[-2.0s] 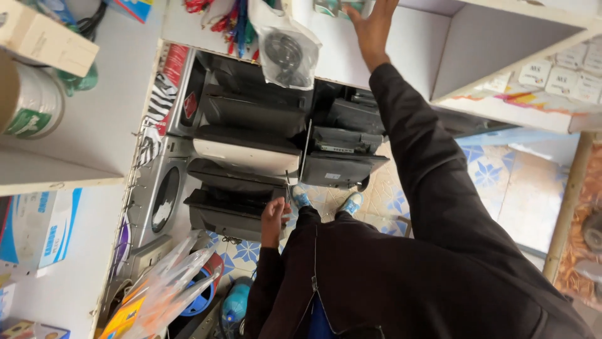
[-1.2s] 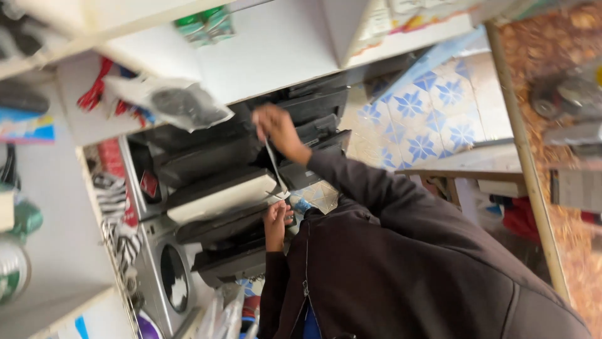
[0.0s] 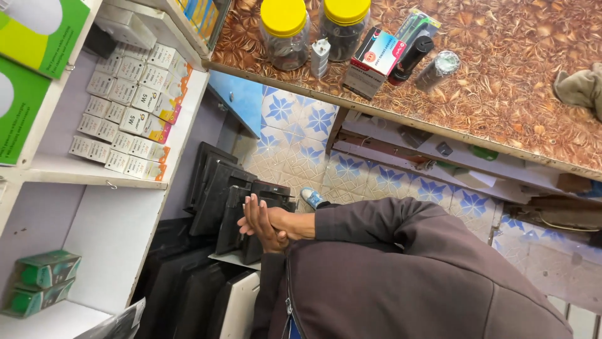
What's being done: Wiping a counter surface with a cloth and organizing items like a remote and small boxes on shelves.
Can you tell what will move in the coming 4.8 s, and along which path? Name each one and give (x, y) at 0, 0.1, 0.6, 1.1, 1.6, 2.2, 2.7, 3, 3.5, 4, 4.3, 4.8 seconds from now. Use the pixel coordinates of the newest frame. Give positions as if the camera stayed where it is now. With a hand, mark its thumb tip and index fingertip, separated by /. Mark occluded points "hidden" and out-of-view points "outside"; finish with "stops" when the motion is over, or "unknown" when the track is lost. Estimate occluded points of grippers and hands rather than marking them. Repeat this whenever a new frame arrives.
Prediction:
red, blue and white product box: (373, 62) (373, 62) (373, 62) (368, 65) (361, 88) (230, 218) (86, 207) (99, 208) (80, 197) stops
green blister pack: (414, 30) (414, 30) (414, 30) (414, 30) (414, 30) (414, 30) (414, 30) (414, 30) (407, 42) outside (299, 152) (256, 236)
left hand: (285, 237)/(261, 200) (285, 234)/(260, 200) (291, 222)/(274, 193) (268, 223)/(261, 211) (269, 228)/(270, 218) (254, 224)/(202, 223) (105, 207)/(41, 223) (104, 200)/(85, 222) (112, 238)/(81, 246) (138, 246)/(123, 250) (258, 219)/(221, 175) (244, 231)/(233, 215)
right hand: (257, 175)/(252, 187) (259, 178)/(254, 188) (278, 191)/(267, 199) (362, 83)/(376, 33) (350, 106)/(355, 52) (251, 243)/(224, 203) (350, 168)/(342, 147) unknown

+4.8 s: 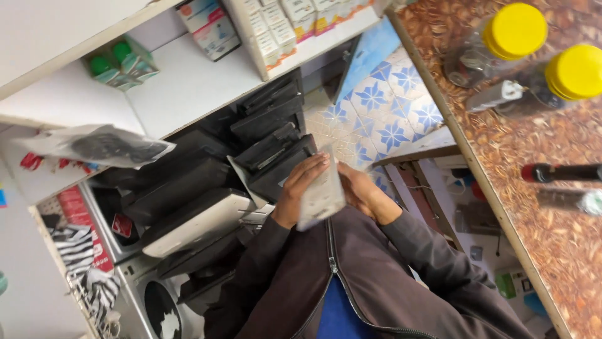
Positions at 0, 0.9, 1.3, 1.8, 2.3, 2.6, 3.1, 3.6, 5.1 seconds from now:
red, blue and white product box: (209, 28) (209, 28) (206, 35) (184, 45) (206, 29) (213, 36) (212, 22) (222, 41) (222, 41)
green blister pack: (321, 191) (287, 137) (254, 110) (211, 27) hidden hidden hidden hidden hidden
black and red flashlight: (563, 173) (563, 173) (563, 173) (563, 173) (563, 173) (563, 173) (563, 173) (548, 170) (198, 101)
left hand: (323, 181)/(328, 162) (210, 69)/(212, 61) (200, 58)/(184, 22) (184, 65)/(164, 38) (218, 49)/(195, 20) (219, 42)/(196, 20) (214, 30)/(189, 12) (219, 98)/(200, 86) (224, 102)/(207, 95)
right hand: (336, 160)/(322, 151) (302, 152)/(319, 161) (272, 120)/(281, 136) (231, 52)/(223, 35) (222, 73)/(222, 50) (302, 164)/(298, 160) (379, 207)/(382, 201) (582, 176)/outside (479, 193)/(489, 179)

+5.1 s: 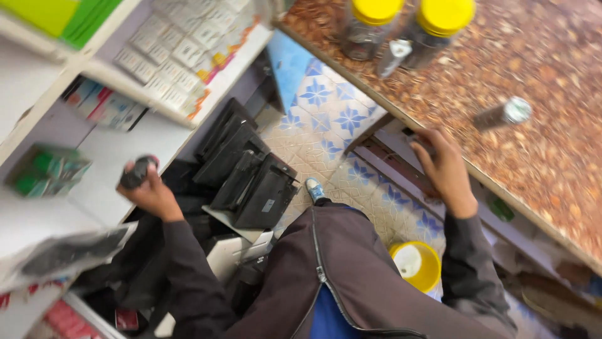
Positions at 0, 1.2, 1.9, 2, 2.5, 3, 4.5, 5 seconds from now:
black and red flashlight: (138, 172) (89, 128) hidden hidden hidden hidden (81, 126) (81, 126)
silver flashlight: (502, 114) (502, 114) (502, 114) (502, 114) (509, 111) (337, 155) (79, 144) (84, 146)
left hand: (155, 165)/(135, 166) (113, 126)/(76, 118) unknown
right hand: (407, 148)/(410, 132) (544, 163)/(552, 156) outside outside (491, 118)/(521, 92) (335, 165)/(338, 139) unknown

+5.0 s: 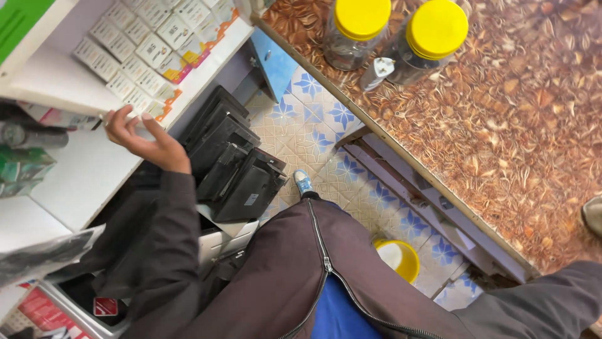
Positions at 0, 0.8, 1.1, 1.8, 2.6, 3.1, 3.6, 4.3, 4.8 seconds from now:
white plug adapter: (377, 73) (372, 73) (376, 76) (256, 172) (245, 209) (236, 218) (233, 227) (197, 243) (167, 244)
olive cloth: (594, 215) (450, 177) (391, 161) (449, 169) (330, 144) (308, 168) (326, 162) (316, 174) (303, 165)
left hand: (136, 118)/(133, 108) (376, 89)/(366, 65) (386, 92)/(375, 64) (265, 175)/(267, 169) (245, 224)/(224, 211) (228, 232)/(214, 219) (235, 244)/(218, 228) (198, 244)/(186, 244) (172, 241)/(162, 247)

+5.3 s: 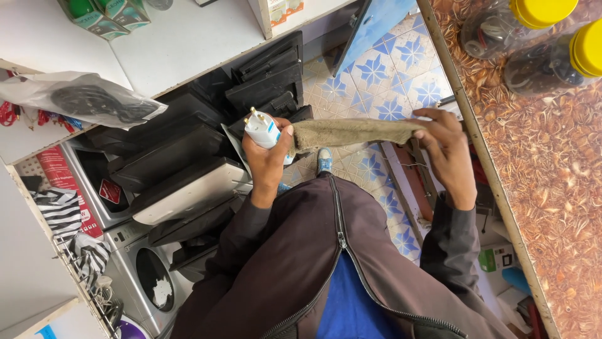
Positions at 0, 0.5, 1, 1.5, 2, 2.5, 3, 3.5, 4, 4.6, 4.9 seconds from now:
white plug adapter: (264, 131) (273, 136) (263, 135) (250, 134) (255, 132) (275, 134) (317, 169) (316, 169) (311, 151) (318, 156) (320, 157)
olive cloth: (353, 133) (365, 134) (363, 127) (358, 130) (356, 128) (391, 149) (346, 164) (336, 164) (339, 164) (334, 167) (341, 163)
left hand: (293, 128)/(281, 129) (293, 128)/(283, 124) (279, 127)/(271, 125) (264, 125)/(255, 124) (273, 126)/(264, 125) (300, 134)/(288, 130) (331, 163)/(321, 154) (328, 180)/(327, 160) (319, 147)/(312, 139) (330, 139)/(321, 141) (329, 136)/(321, 141)
right hand: (414, 133)/(406, 127) (445, 137)/(451, 92) (433, 121)/(434, 101) (428, 127)/(436, 108) (451, 108)/(442, 118) (479, 157)/(461, 139) (352, 177)/(348, 183) (336, 166)/(332, 163) (358, 181)/(345, 183) (333, 179)/(331, 174) (333, 180)/(337, 174)

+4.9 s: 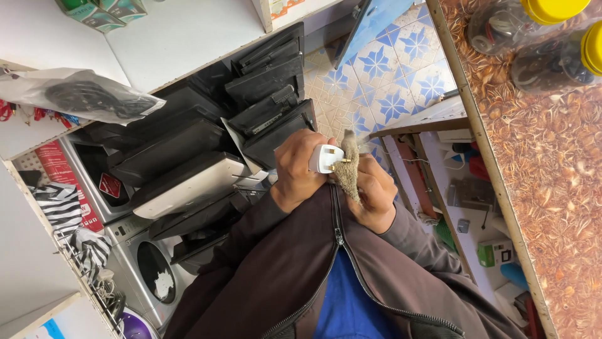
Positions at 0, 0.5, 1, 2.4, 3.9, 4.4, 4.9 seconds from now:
white plug adapter: (326, 159) (336, 172) (337, 165) (344, 189) (319, 174) (324, 181) (314, 165)
olive cloth: (347, 166) (362, 156) (367, 160) (350, 155) (367, 164) (357, 168) (351, 153)
left hand: (336, 138)/(328, 142) (348, 150)/(339, 155) (344, 164)/(343, 155) (356, 196)/(342, 196) (339, 183)/(329, 176) (343, 186)/(337, 179) (338, 182)/(336, 171)
right hand: (339, 183)/(343, 177) (361, 171)/(359, 165) (365, 171)/(369, 167) (362, 160)/(352, 166) (374, 169)/(368, 175) (367, 176)/(367, 177) (359, 164)/(352, 164)

